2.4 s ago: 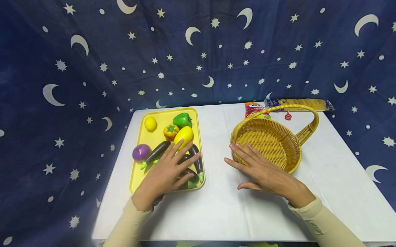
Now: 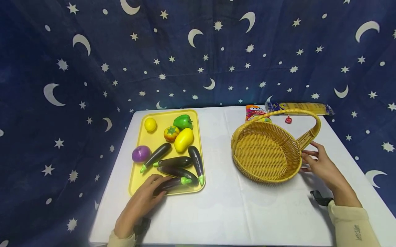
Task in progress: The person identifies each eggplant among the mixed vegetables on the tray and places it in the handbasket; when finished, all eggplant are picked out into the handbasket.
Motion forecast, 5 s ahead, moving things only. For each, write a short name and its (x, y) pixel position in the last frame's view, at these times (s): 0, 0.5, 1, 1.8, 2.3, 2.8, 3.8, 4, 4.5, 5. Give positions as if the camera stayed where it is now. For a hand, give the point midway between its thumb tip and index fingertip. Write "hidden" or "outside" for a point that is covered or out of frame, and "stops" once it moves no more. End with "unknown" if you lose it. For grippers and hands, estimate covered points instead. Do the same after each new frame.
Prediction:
wicker handbasket: (267, 151) (267, 151) (262, 153) (253, 154) stops
left hand: (168, 187) (167, 187) (167, 187) (167, 187) (166, 188) (159, 185) (131, 176) stops
right hand: (310, 147) (302, 145) (297, 149) (287, 152) (286, 152) (286, 153) (286, 153) (286, 153) (286, 153) (279, 152)

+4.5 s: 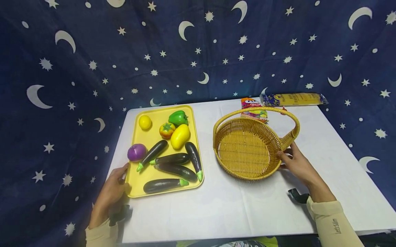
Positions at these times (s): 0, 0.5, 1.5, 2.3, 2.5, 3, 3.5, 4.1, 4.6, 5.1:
dark purple eggplant: (164, 185) (164, 185) (162, 182) (199, 162) (228, 151) (239, 139) (241, 137) (245, 138) stops
right hand: (282, 144) (276, 145) (153, 190) (194, 169) (219, 156) (231, 136) (233, 131) (233, 131) (153, 152) (152, 154)

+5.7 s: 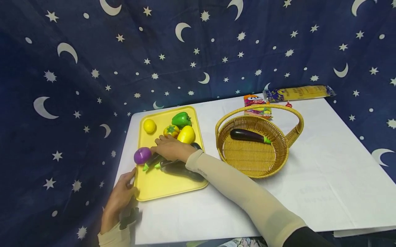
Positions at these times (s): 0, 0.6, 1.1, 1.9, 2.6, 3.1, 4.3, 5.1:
dark purple eggplant: (158, 157) (183, 156) (245, 141) (244, 142) (242, 142) (241, 146) stops
right hand: (158, 156) (187, 154) (250, 141) (249, 143) (244, 136) (247, 136) (181, 175) (185, 174)

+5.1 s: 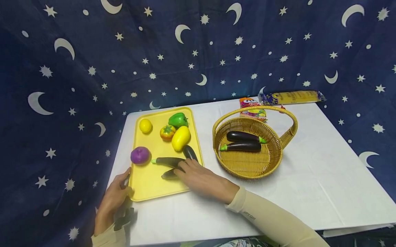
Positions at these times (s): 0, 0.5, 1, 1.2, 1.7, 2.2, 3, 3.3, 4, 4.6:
slender dark purple eggplant: (181, 172) (202, 167) (241, 149) (245, 152) (245, 151) (242, 151) (245, 154) stops
dark purple eggplant: (171, 162) (171, 162) (171, 162) (171, 162) (171, 162) (171, 162) (171, 162) (171, 162) (171, 162) (178, 167)
right hand: (182, 174) (210, 171) (248, 152) (250, 153) (249, 150) (244, 146) (242, 146) (228, 145) (160, 169) (164, 171)

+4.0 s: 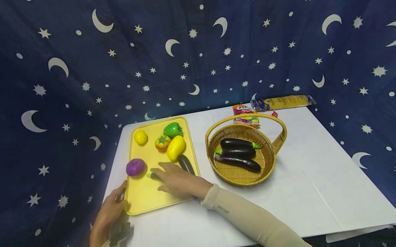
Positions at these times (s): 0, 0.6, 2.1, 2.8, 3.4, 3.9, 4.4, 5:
dark purple eggplant: (166, 178) (167, 179) (240, 161) (238, 168) (239, 169) (240, 172) stops
right hand: (155, 180) (160, 182) (237, 165) (238, 169) (239, 169) (237, 164) (204, 155) (176, 164)

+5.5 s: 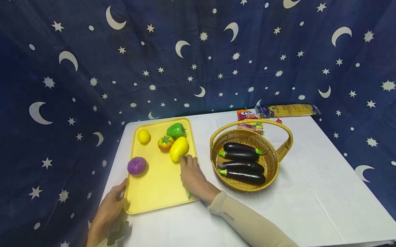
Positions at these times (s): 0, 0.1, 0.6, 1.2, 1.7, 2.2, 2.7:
dark purple eggplant: (188, 174) (189, 174) (185, 176) (203, 177) (236, 158) (237, 147) hidden
right hand: (181, 167) (182, 166) (180, 169) (199, 172) (231, 157) (231, 143) unknown

